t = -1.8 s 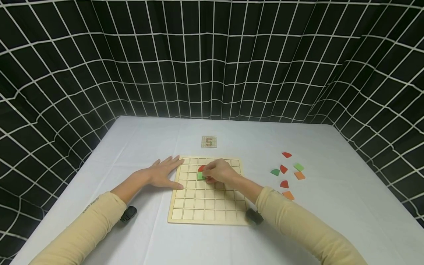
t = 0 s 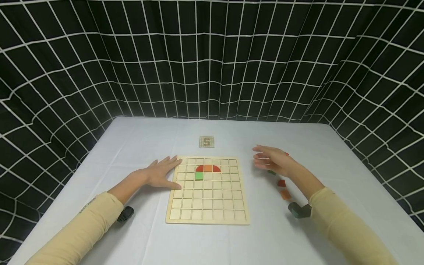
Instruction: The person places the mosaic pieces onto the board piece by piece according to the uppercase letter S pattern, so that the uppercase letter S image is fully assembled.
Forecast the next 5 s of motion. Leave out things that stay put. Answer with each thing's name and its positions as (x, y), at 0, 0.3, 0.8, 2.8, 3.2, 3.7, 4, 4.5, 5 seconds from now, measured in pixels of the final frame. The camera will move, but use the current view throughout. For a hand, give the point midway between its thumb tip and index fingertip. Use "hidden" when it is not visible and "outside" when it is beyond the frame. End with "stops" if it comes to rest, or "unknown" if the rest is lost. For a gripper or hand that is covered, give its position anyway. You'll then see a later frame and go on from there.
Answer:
red quarter-circle tile: (282, 183) (282, 183) (282, 183) (284, 178) (276, 177) (259, 174) (250, 173) (232, 175) (222, 176)
right hand: (260, 149) (271, 154) (279, 164) (284, 181) (274, 174) (259, 174) (251, 175) (234, 176) (226, 176)

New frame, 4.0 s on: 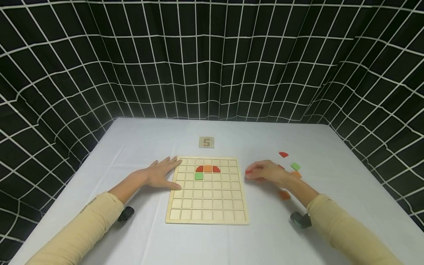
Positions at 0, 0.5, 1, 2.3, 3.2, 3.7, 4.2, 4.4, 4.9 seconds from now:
red quarter-circle tile: (249, 173) (232, 175) (221, 176) (200, 182) stops
right hand: (250, 175) (234, 176) (226, 176) (203, 183) (205, 179) (218, 167) (244, 156) (255, 156) (271, 160)

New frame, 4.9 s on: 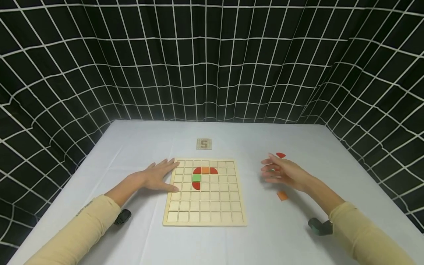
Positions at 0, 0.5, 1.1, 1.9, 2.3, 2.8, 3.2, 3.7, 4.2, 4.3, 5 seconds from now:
orange square tile: (282, 196) (282, 196) (284, 196) (283, 195) (283, 196) (284, 193) (280, 184) (272, 181) (260, 181) (256, 180) (234, 178)
right hand: (268, 161) (275, 172) (287, 182) (284, 195) (284, 196) (285, 193) (281, 183) (272, 178) (260, 180) (256, 179) (235, 178)

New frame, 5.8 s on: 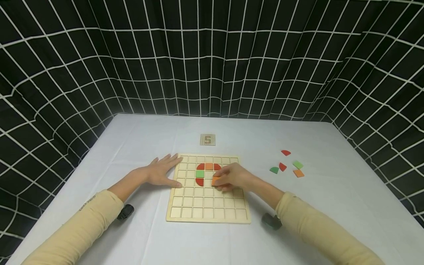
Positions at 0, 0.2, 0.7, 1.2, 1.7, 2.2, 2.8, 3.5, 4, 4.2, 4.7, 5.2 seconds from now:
right hand: (218, 181) (216, 181) (213, 182) (213, 183) (220, 173) (242, 163) (266, 155) (283, 154) (280, 158) (281, 160) (276, 169) (272, 172)

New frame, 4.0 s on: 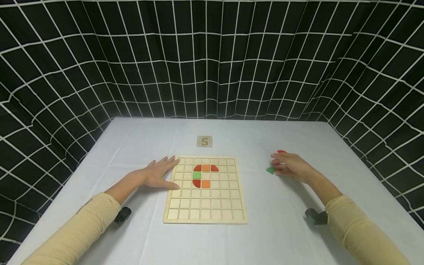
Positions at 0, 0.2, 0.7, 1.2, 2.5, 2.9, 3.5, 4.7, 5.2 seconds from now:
dark green quarter-circle tile: (271, 170) (271, 172) (268, 174) (266, 172) (264, 168) (257, 169) (244, 172) (221, 180) (215, 181)
right hand: (276, 157) (276, 160) (272, 168) (268, 172) (267, 166) (259, 168) (247, 171) (223, 180) (218, 182)

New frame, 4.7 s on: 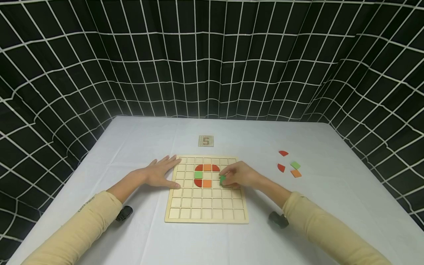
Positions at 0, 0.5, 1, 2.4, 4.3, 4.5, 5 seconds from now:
right hand: (225, 180) (220, 182) (220, 183) (237, 161) (300, 149) (303, 150) (303, 157)

